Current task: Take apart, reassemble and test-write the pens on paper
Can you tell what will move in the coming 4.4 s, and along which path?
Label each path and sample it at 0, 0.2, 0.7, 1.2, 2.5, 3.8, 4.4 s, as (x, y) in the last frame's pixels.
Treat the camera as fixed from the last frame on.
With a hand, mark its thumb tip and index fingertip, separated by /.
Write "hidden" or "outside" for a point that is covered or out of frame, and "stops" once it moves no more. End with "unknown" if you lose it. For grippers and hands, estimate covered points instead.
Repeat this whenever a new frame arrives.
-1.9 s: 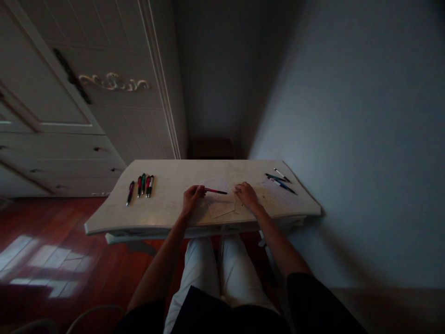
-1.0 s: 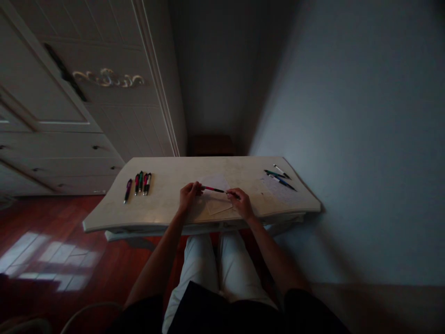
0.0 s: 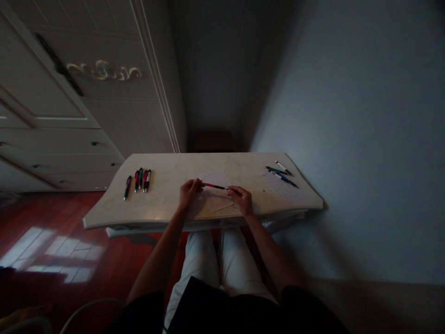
left hand: (199, 179)/(202, 184) (200, 180)/(202, 184) (201, 181)/(203, 181) (203, 184)/(204, 176) (207, 185)/(205, 183) (206, 182)/(206, 187) (203, 180)/(206, 185)

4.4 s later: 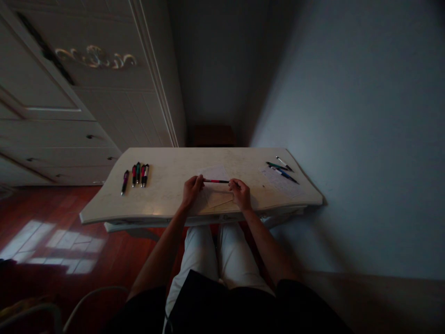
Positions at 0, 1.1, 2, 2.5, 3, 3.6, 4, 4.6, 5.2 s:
pink pen with black grip: (217, 181) (218, 181) (195, 187) stops
left hand: (202, 176)/(205, 181) (207, 181)/(205, 179) (181, 171)/(182, 172) (185, 175)/(185, 172) (184, 175)/(186, 173) (187, 175)/(189, 171) (188, 172)/(193, 167) (186, 174)/(189, 165) (182, 173)/(188, 167)

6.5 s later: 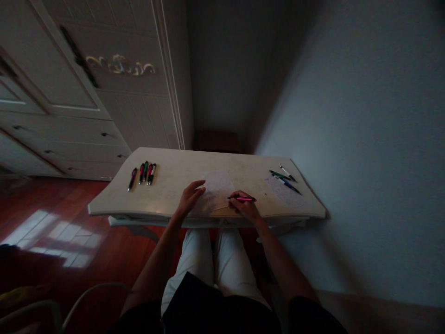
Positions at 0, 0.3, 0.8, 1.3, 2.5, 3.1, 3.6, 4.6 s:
left hand: (204, 188)/(205, 182) (209, 196)/(210, 190) stops

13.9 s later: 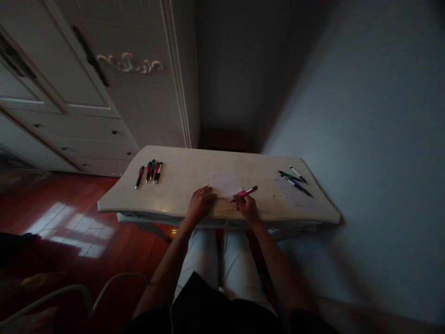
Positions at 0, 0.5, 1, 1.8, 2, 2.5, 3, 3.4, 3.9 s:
pink pen with black grip: (244, 194) (240, 198) (240, 197) (240, 198) (242, 195) (241, 198) (243, 197) (231, 198) (226, 198)
right hand: (234, 195)/(235, 201) (231, 199)/(230, 203) (230, 199)/(230, 203) (231, 199)/(231, 203) (233, 197)/(232, 201) (231, 199)/(231, 202) (233, 198)/(232, 200) (220, 201)/(219, 202) (218, 202)/(216, 204)

